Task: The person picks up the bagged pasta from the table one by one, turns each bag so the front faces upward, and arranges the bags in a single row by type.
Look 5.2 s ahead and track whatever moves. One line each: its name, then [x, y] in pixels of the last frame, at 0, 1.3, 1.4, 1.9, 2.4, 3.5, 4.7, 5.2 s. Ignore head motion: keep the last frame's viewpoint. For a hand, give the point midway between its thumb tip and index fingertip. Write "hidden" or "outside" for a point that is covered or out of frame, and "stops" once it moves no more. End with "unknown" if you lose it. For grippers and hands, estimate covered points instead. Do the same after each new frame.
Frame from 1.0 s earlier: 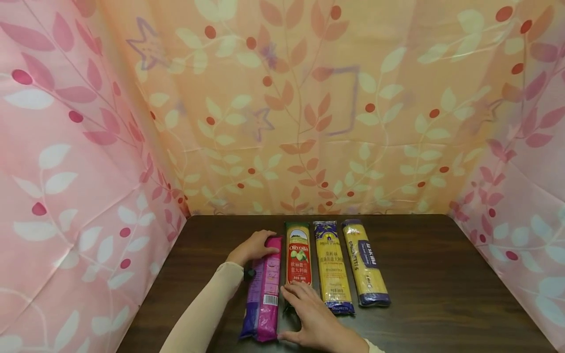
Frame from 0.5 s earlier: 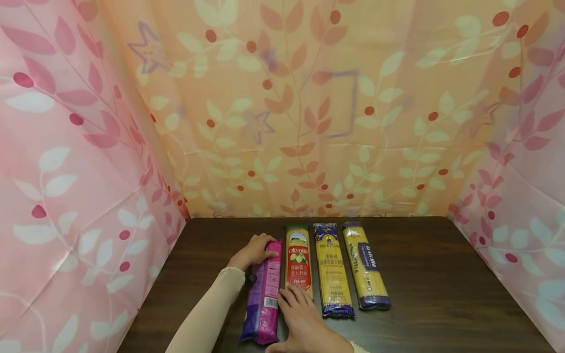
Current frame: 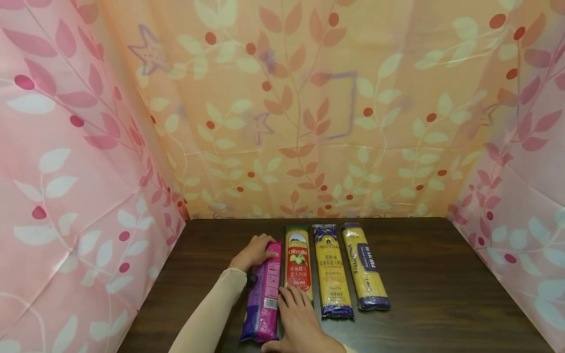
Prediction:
pink and purple pasta bag: [264, 292] [267, 288] [268, 287] [275, 278] [282, 272] [288, 263] [287, 270] [282, 272]
left hand: [276, 251] [279, 242] [278, 240] [277, 230] [280, 223] [278, 220] [273, 224] [267, 226]
right hand: [266, 323] [270, 316] [271, 315] [279, 306] [290, 296] [293, 289] [293, 292] [290, 294]

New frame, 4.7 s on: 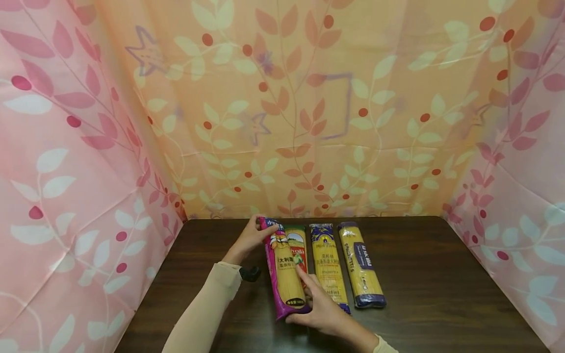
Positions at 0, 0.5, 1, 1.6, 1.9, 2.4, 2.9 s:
pink and purple pasta bag: [284, 269] [279, 271] [271, 271] [262, 269] stops
left hand: [271, 223] [265, 226] [260, 229] stops
right hand: [290, 291] [287, 293] [277, 294] [266, 290] [265, 288] stops

